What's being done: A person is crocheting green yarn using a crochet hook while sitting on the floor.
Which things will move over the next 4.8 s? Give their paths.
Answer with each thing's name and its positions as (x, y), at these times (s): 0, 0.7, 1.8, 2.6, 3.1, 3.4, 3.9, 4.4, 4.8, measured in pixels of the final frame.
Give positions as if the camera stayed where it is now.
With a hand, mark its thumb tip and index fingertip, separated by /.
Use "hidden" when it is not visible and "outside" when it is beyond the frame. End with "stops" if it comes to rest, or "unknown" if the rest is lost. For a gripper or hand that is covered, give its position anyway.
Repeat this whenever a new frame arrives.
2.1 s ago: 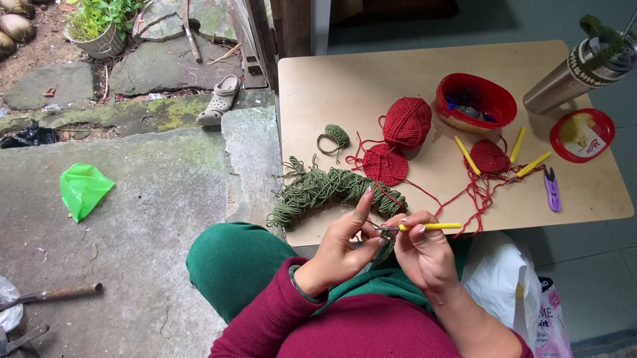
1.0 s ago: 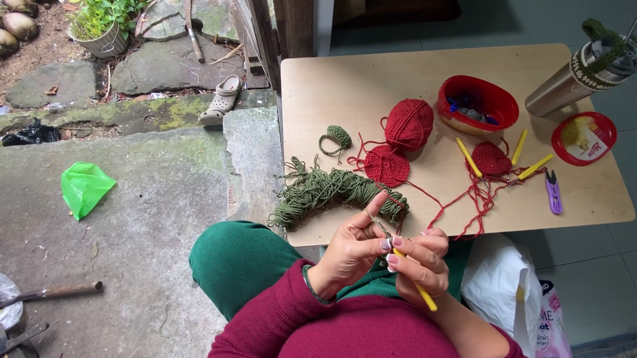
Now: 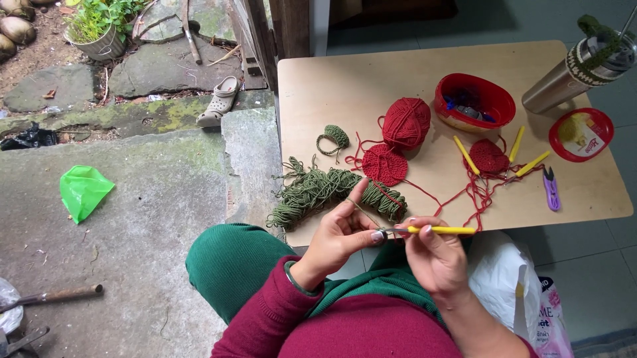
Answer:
yellow-handled crochet hook: (430, 230) (421, 235) (426, 253) (413, 160) stops
yellow-handled crochet hook: (469, 158) (469, 158) (469, 158) (469, 158) (475, 142) (495, 137) (499, 172) (405, 229) (401, 239)
green crochet piece in progress: (379, 237) (384, 235) (361, 228) (367, 227) (365, 225) stops
small red crocheted piece: (488, 155) (488, 155) (488, 155) (488, 155) (488, 155) (464, 153) stops
left hand: (378, 235)/(364, 181) (388, 237)/(369, 182) (379, 223)/(367, 186) (374, 225)/(368, 186) (372, 217)/(354, 178) (366, 212)/(347, 173) stops
right hand: (424, 231)/(415, 224) (404, 234)/(392, 229) (405, 238)/(400, 237) (444, 166)/(438, 142) (470, 158)/(481, 161) (491, 155)/(502, 149) (489, 190)/(487, 186) (397, 230)/(395, 223) (392, 233)/(390, 227)

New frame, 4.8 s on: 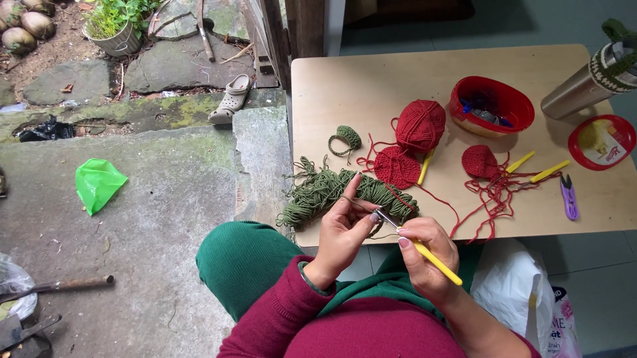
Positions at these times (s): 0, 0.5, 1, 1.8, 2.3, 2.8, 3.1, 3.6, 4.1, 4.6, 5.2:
yellow-handled crochet hook: (426, 253) (420, 265) (426, 264) (448, 250) (444, 244) (447, 239) (437, 238) (437, 252) (431, 232) stops
green crochet piece in progress: (373, 225) (376, 225) (382, 244) (395, 246) (396, 247) (396, 244) (393, 229) (386, 223) (396, 225) stops
left hand: (375, 217)/(358, 177) (378, 219)/(361, 178) (387, 232)/(351, 174) (383, 260)/(367, 260) (389, 241)/(377, 231) (372, 220)/(390, 224) (394, 231)/(397, 208) (380, 223)/(388, 215) (394, 224)/(392, 205) (388, 224)/(387, 209) (383, 221)/(387, 211)
right hand: (404, 239)/(403, 233) (400, 245)/(404, 235) (402, 244)/(403, 243) (423, 250)/(415, 240) (424, 242)/(418, 235) (429, 237)/(425, 228) (419, 234)/(416, 227) (402, 238)/(407, 235) (413, 227)/(419, 228) (419, 233)/(422, 232) (418, 232)/(421, 230)

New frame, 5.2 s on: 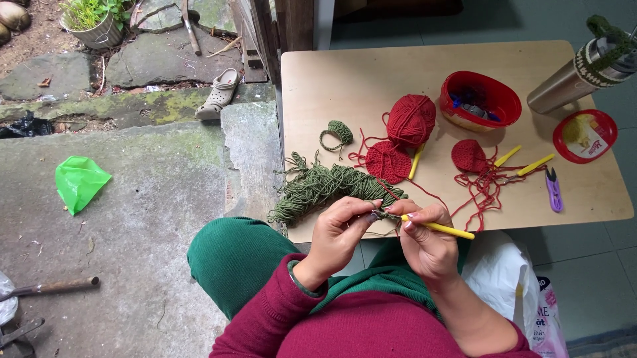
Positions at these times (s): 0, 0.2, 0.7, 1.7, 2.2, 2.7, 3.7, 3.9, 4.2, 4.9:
yellow-handled crochet hook: (430, 225) (431, 225) (433, 227) (435, 251) (431, 262) (429, 259) (441, 238) (438, 235) (435, 233) (437, 251)
green crochet piece in progress: (386, 218) (385, 217) (377, 225) (376, 216) (377, 215) (376, 216) (381, 227) (380, 229) (374, 231) (364, 231)
left hand: (375, 215)/(379, 206) (377, 218)/(379, 205) (375, 224)/(381, 215) (371, 217)/(379, 208) (373, 222)/(376, 212) (370, 219)/(375, 212) (378, 227)/(380, 206) (379, 229)/(379, 207) (375, 230)/(377, 207) (368, 227)/(376, 208)
right hand: (409, 226)/(413, 224) (409, 226)/(412, 223) (412, 235)/(412, 232) (397, 240)/(397, 238) (403, 243)/(402, 246) (399, 243)/(401, 243) (417, 238)/(419, 238) (420, 236)/(424, 235) (420, 237)/(423, 234) (408, 245)/(409, 248)

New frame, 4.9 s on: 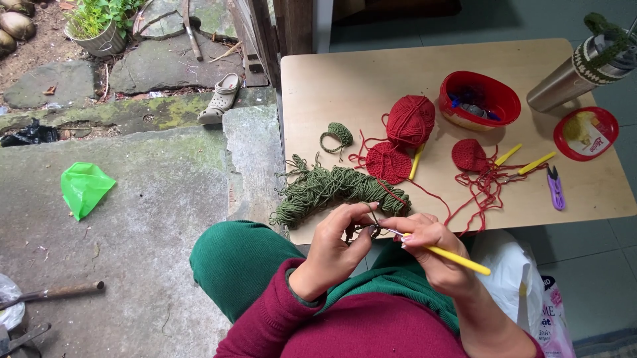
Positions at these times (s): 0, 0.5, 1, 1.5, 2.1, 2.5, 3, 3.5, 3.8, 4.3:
yellow-handled crochet hook: (436, 250) (427, 261) (418, 265) (418, 265) (431, 255) (440, 234) (435, 243) (431, 245) (413, 267) (434, 255)
green crochet piece in progress: (364, 231) (362, 230) (370, 232) (380, 233) (373, 225) (376, 226) (376, 234) (375, 243) (385, 234) (382, 240)
left hand: (368, 227)/(375, 208) (369, 228)/(369, 209) (379, 231)/(373, 210) (380, 232)/(380, 199) (371, 223)/(367, 193) (374, 225)/(374, 197) (382, 236)/(381, 203) (380, 237)/(385, 208) (387, 235)/(383, 202) (382, 235)/(380, 199)
right hand: (408, 244)/(409, 246) (404, 247)/(403, 252) (398, 243)/(397, 250) (400, 246)/(394, 252) (407, 244)/(406, 249) (423, 235)/(424, 232) (414, 244)/(412, 239) (411, 243)/(406, 246) (398, 247)/(387, 244) (413, 243)/(411, 251)

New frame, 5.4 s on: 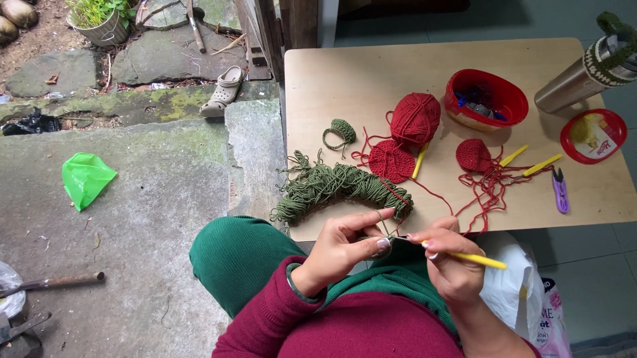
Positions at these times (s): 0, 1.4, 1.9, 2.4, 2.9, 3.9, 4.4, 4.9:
yellow-handled crochet hook: (452, 253) (443, 262) (462, 247) (436, 249) (425, 256) (450, 237) (459, 250) (449, 269)
green crochet piece in progress: (382, 248) (381, 246) (372, 252) (386, 235) (394, 226) (388, 236) (388, 235) (386, 230)
left hand: (386, 244)/(392, 212) (384, 237)/(392, 210) (378, 246)/(391, 230) (388, 237)/(392, 228) (383, 235)/(392, 214) (380, 232)/(385, 227) (381, 233)/(384, 205) (379, 231)/(383, 207)
right hand: (431, 252)/(427, 248) (425, 246)/(419, 254) (441, 247)/(437, 245) (413, 244)/(409, 238) (405, 232)/(399, 234) (429, 238)/(424, 240) (432, 245)/(425, 249) (424, 247)/(411, 256)

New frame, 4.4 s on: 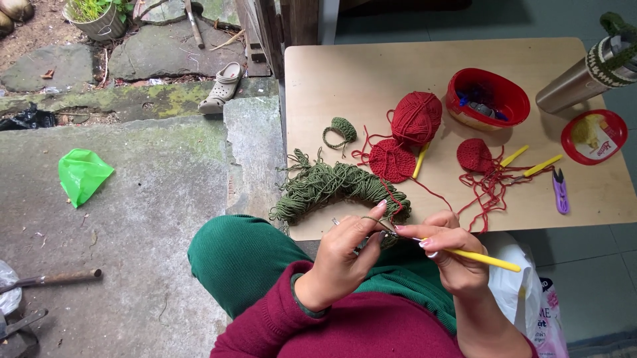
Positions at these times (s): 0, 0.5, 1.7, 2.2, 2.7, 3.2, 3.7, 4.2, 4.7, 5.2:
yellow-handled crochet hook: (460, 253) (450, 271) (454, 235) (435, 242) (414, 265) (445, 253) (453, 243) (440, 249) (441, 255) (449, 232)
green crochet piece in progress: (388, 237) (386, 231) (385, 228) (389, 232) (391, 234) (386, 232) (376, 247) (386, 231) (379, 242) (375, 257)
left hand: (380, 234)/(384, 207) (379, 233)/(384, 208) (379, 223)/(378, 191) (389, 241)/(391, 201) (392, 233)/(389, 198) (382, 229)/(383, 200) (380, 241)/(381, 240) (390, 242)/(392, 208) (382, 238)/(389, 207) (380, 255)/(395, 227)
right hand: (432, 247)/(425, 251) (424, 248)/(411, 258) (428, 234)/(420, 239) (414, 242)/(412, 240) (402, 240)/(394, 242) (424, 242)/(422, 250) (436, 245)/(430, 243) (417, 247)/(412, 242) (420, 245)/(414, 251) (436, 236)/(430, 235)

